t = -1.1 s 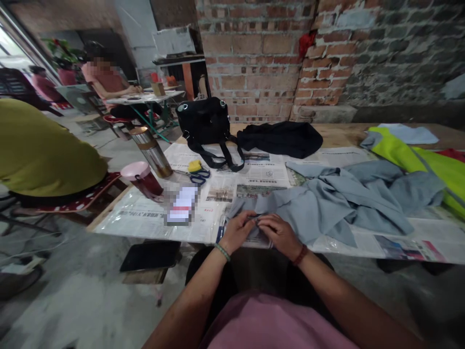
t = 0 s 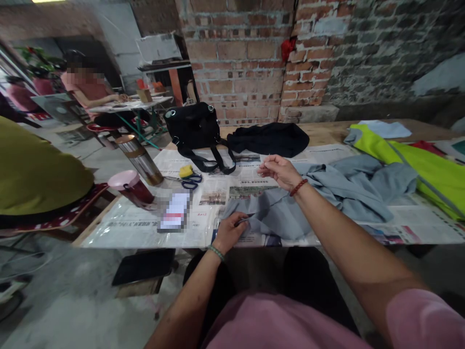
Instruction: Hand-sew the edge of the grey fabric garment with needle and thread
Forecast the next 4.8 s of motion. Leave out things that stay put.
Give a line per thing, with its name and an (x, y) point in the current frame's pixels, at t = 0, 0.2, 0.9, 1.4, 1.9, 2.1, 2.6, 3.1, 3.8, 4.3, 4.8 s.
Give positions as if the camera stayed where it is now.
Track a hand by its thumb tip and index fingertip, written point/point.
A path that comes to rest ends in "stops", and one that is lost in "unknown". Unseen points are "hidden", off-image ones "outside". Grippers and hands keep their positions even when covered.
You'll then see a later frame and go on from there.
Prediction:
grey fabric garment: (327, 194) (327, 192) (319, 194) (338, 187) (342, 188) (329, 190) (330, 191) (328, 191) (322, 198) stops
sewing needle with thread: (259, 169) (260, 166) (279, 192) (293, 188) (299, 185) (288, 185) (286, 187) (287, 185) (261, 260) (261, 234) (261, 231)
left hand: (246, 223)/(248, 219) (246, 223)/(249, 219) (254, 219)/(259, 219) (253, 216)/(256, 210) (260, 213)/(262, 211) (249, 218)/(250, 214) (243, 221)/(254, 210) (257, 222)/(259, 223) (256, 220)/(258, 222) (256, 220)/(258, 222) (258, 224)/(260, 222)
right hand: (264, 163)/(266, 162) (265, 160)/(268, 159) (283, 188)/(285, 187) (283, 182)/(287, 183) (286, 184)/(288, 182) (288, 185)/(290, 184) (287, 184)/(288, 183) (289, 180)/(292, 181) (264, 262)/(262, 265) (261, 237)/(261, 240) (261, 232)/(262, 237)

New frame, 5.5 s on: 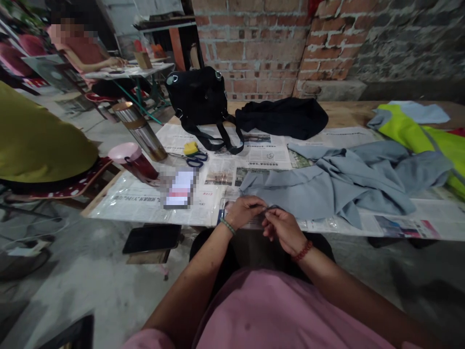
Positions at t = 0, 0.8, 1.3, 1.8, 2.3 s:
sewing needle with thread: (265, 211) (271, 198) (268, 195) (281, 175) (289, 149)
right hand: (264, 212)/(266, 216) (275, 199)/(272, 201) (270, 194)/(269, 196) (282, 172)/(284, 173) (291, 151)/(291, 151)

